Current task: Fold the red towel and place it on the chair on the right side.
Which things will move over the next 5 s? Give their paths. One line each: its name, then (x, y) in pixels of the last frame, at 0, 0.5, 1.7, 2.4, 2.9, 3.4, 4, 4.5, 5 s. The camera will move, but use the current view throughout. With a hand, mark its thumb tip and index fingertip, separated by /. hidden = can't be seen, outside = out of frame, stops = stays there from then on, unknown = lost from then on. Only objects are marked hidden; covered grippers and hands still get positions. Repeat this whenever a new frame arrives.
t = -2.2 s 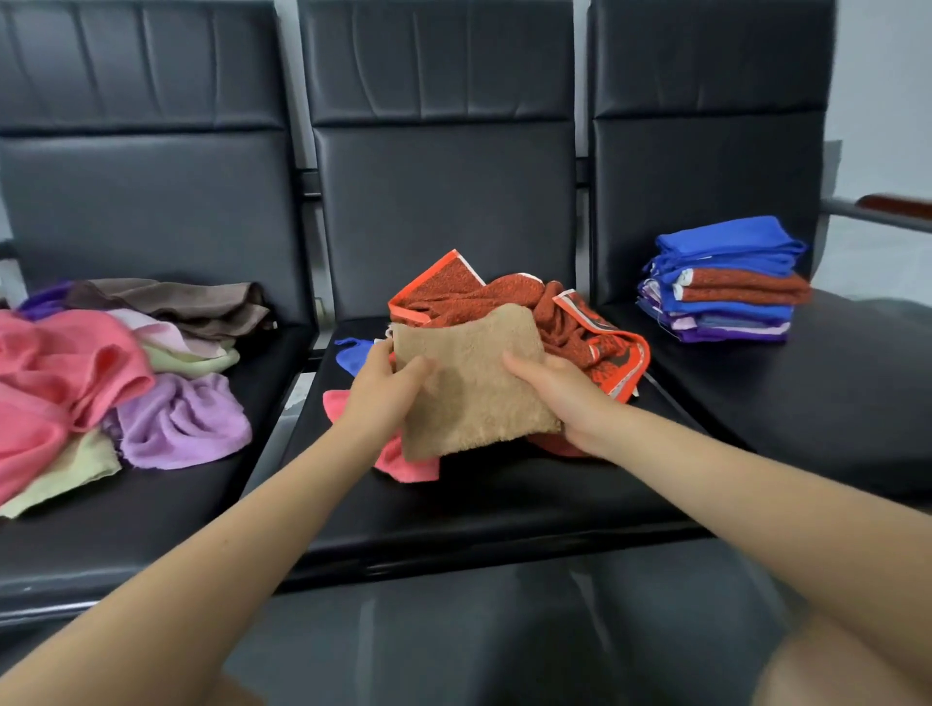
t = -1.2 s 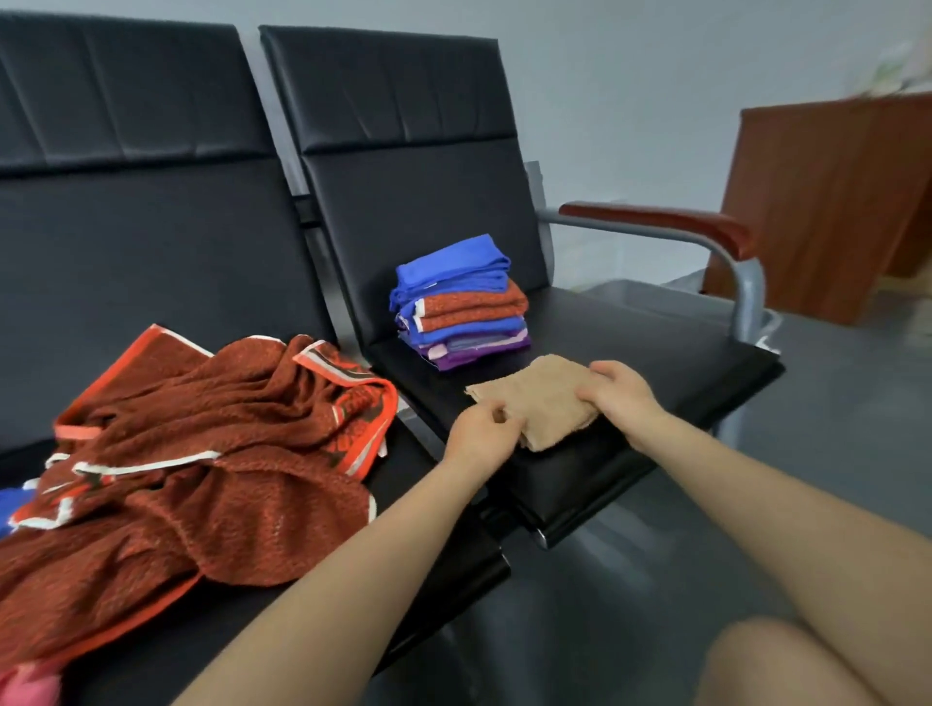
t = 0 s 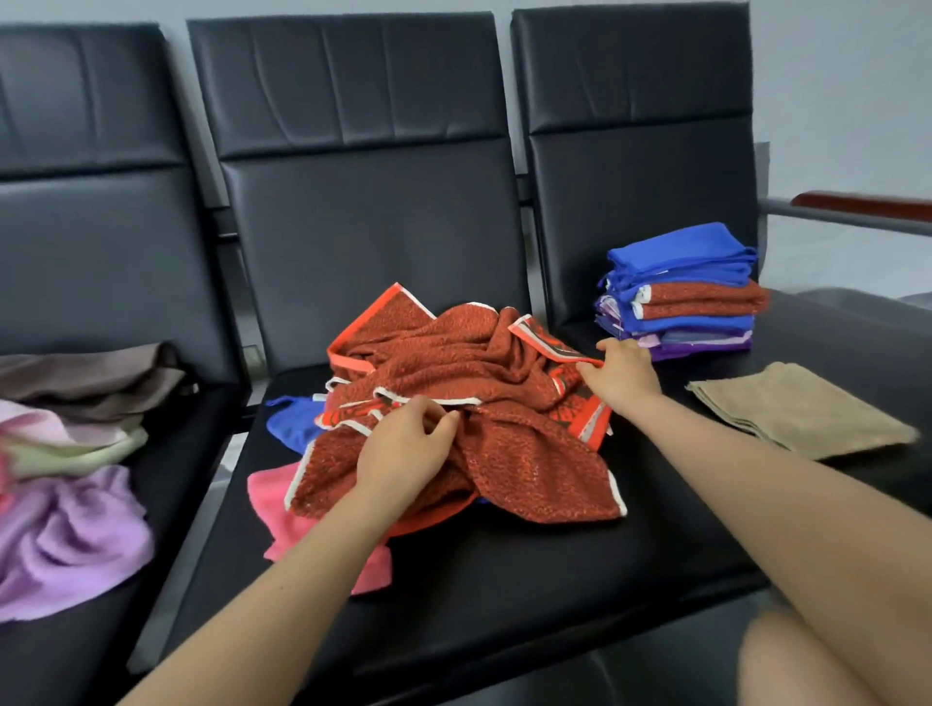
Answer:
red towel with leaf border: (454, 361) (469, 354) (465, 431) (395, 474) (405, 454) (417, 446) (412, 480) stops
left hand: (454, 407)/(448, 420) (488, 374)/(480, 409) (409, 379)/(420, 363) (267, 420)/(288, 432) (314, 382)/(328, 413) (323, 394)/(322, 408) (337, 425)/(334, 438) (451, 506)/(418, 543) (457, 564)/(433, 546)
right hand: (578, 363)/(599, 348) (544, 352)/(560, 372) (568, 356)/(569, 370) (512, 462)/(533, 492) (514, 356)/(516, 375) (498, 330)/(493, 345) (505, 417)/(519, 433) (507, 557)/(477, 526) (484, 493)/(499, 501)

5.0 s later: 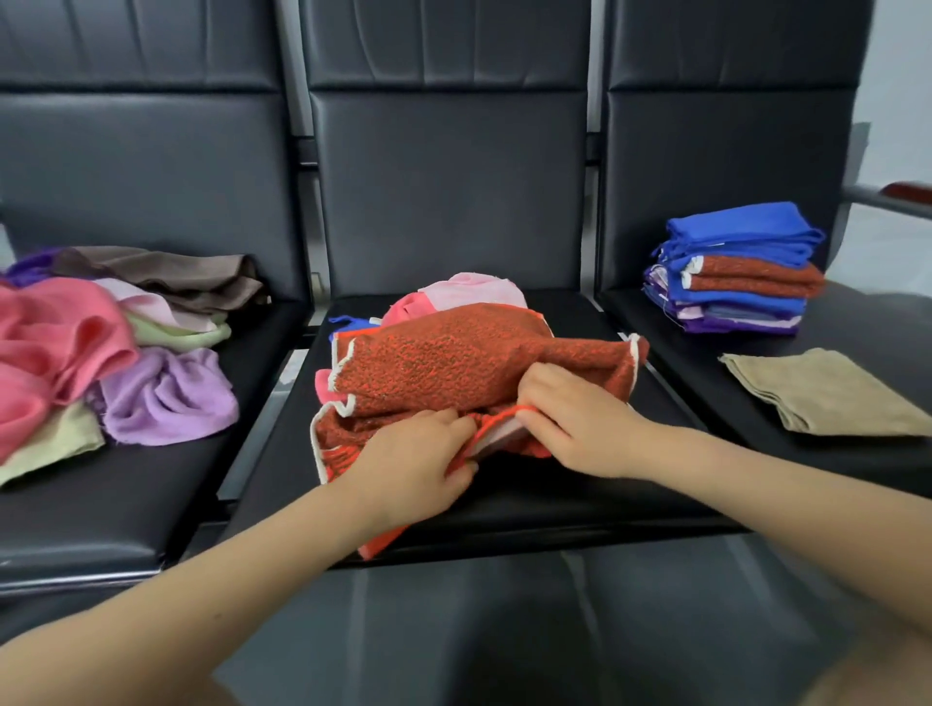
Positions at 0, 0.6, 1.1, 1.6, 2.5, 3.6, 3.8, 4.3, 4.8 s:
red towel with leaf border: (459, 378) (496, 367) (491, 377) (466, 347) (461, 365) (468, 351) (466, 342) (484, 359) (508, 353)
left hand: (484, 456)/(464, 444) (392, 282)/(392, 312) (406, 301)/(402, 328) (392, 270)/(387, 298) (380, 315)/(375, 334) (376, 323)/(380, 329) (367, 318)/(366, 326) (402, 347)/(392, 337) (391, 334)/(370, 357)
right hand: (514, 405)/(525, 417) (578, 255)/(589, 293) (577, 290)/(589, 309) (526, 260)/(529, 275) (499, 314)/(510, 312) (542, 274)/(541, 280) (547, 250)/(543, 261) (592, 273)/(585, 273) (612, 243)/(603, 248)

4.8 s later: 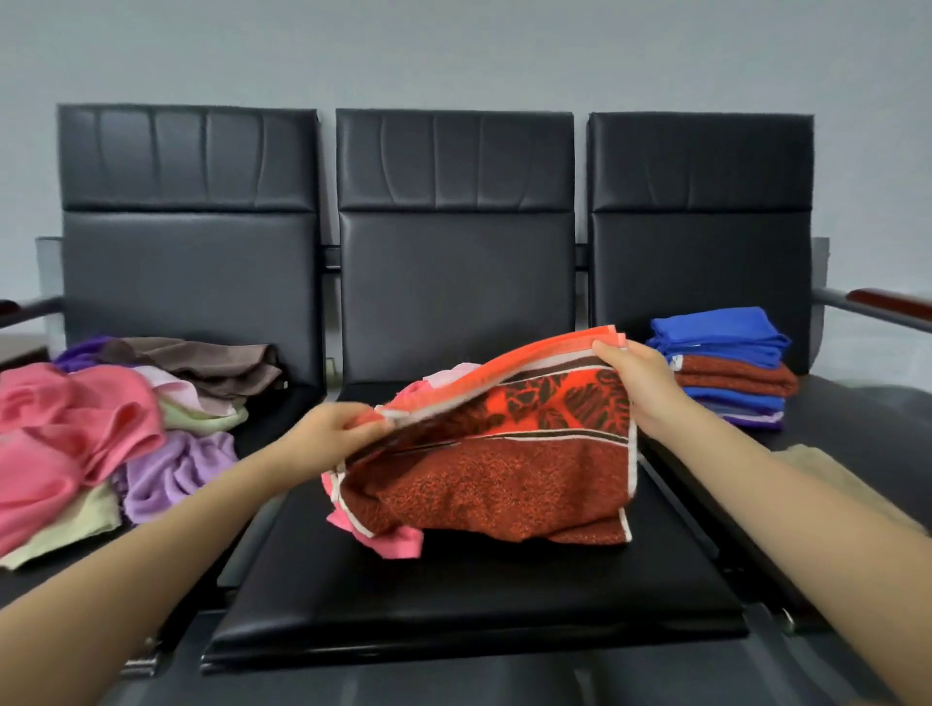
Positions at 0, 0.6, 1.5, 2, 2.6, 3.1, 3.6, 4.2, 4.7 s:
red towel with leaf border: (492, 451) (507, 188) (485, 487) (482, 516) (482, 516) (481, 510) (472, 494) (486, 483) (482, 520)
left hand: (393, 426)/(373, 447) (308, 45)/(349, 95) (387, 374)/(385, 379) (368, 359)/(370, 373) (498, 564)/(488, 564) (497, 615)/(500, 601) (482, 542)/(466, 550) (388, 493)/(370, 517) (371, 522)/(367, 559)
right hand: (590, 349)/(582, 353) (672, 55)/(658, 61) (574, 361)/(571, 379) (558, 379)/(562, 383) (555, 585)/(570, 573) (547, 631)/(539, 602) (533, 580)/(545, 548) (614, 470)/(613, 484) (608, 514)/(615, 541)

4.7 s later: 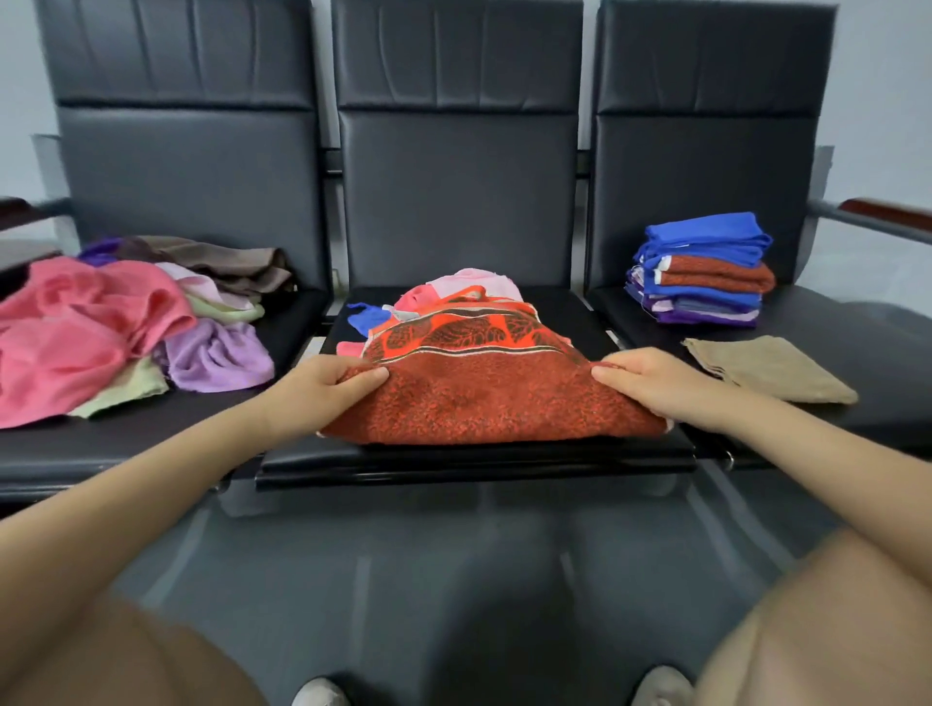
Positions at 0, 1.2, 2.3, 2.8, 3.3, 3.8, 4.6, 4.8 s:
red towel with leaf border: (481, 381) (472, 363) (471, 353) (480, 337) (499, 349) (460, 356) (482, 332) (450, 342)
left hand: (387, 373)/(386, 400) (388, 324)/(384, 337) (374, 335)/(371, 343) (381, 312)/(384, 313) (395, 320)/(403, 333) (383, 296)/(388, 306) (461, 290)/(463, 295) (422, 302)/(423, 306)
right hand: (587, 372)/(591, 395) (540, 335)/(548, 347) (567, 329)/(579, 338) (585, 302)/(581, 299) (603, 281)/(601, 282) (480, 299)/(469, 325) (514, 299)/(517, 293) (488, 319)/(499, 302)

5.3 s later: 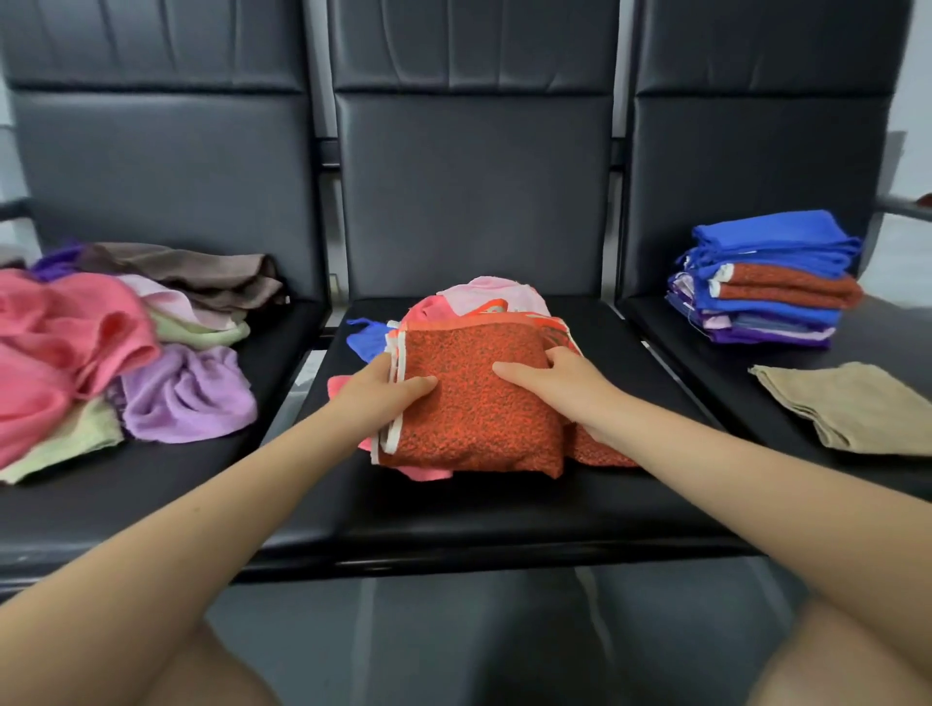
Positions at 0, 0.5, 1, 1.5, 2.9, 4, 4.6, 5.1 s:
red towel with leaf border: (473, 397) (503, 344) (669, 364) (803, 403) (858, 402) stops
red towel with leaf border: (597, 445) (597, 445) (597, 445) (597, 445) (513, 391) (512, 377) stops
left hand: (435, 377)/(424, 366) (465, 293)/(469, 291) (699, 370)/(681, 340) (829, 396)/(798, 381) (437, 326)/(417, 345) (421, 314)/(426, 311) (406, 303)/(408, 313) (414, 253)/(401, 277)
right hand: (491, 363)/(510, 361) (554, 341)/(533, 336) (760, 371)/(784, 350) outside (552, 319)/(557, 338) (577, 301)/(565, 304) (587, 277)/(581, 278) (571, 258)/(590, 279)

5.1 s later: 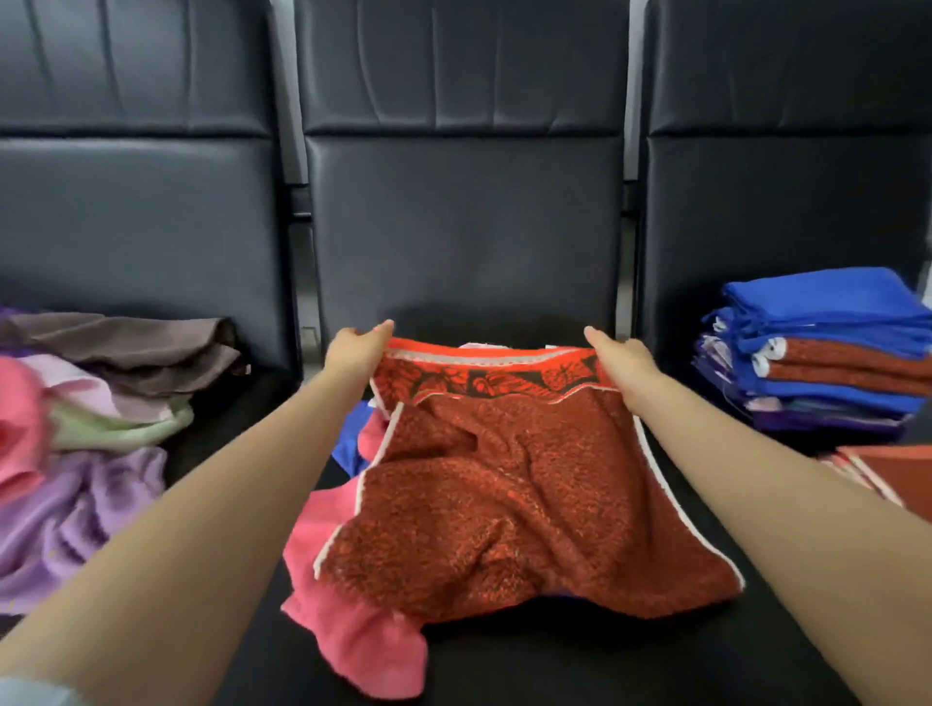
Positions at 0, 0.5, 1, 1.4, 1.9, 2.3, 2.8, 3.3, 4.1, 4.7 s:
red towel with leaf border: (510, 480) (514, 478) (514, 502) (511, 489) (527, 417) (507, 489) (504, 499) (518, 517) (514, 546) (520, 506)
left hand: (392, 321)/(379, 346) (394, 465)/(382, 486) (420, 577)/(413, 560) (409, 536)/(415, 526) (341, 313)/(375, 315) (437, 478)/(422, 476) (387, 512)/(393, 516) (377, 560)/(347, 543) outside (438, 508)/(420, 519)
right hand: (584, 326)/(606, 347) (630, 461)/(668, 461) (670, 669)/(663, 599) (651, 546)/(666, 560) (745, 302)/(730, 306) (611, 495)/(613, 501) (651, 569)/(651, 565) (716, 544)/(700, 538) outside (700, 496)/(689, 510)

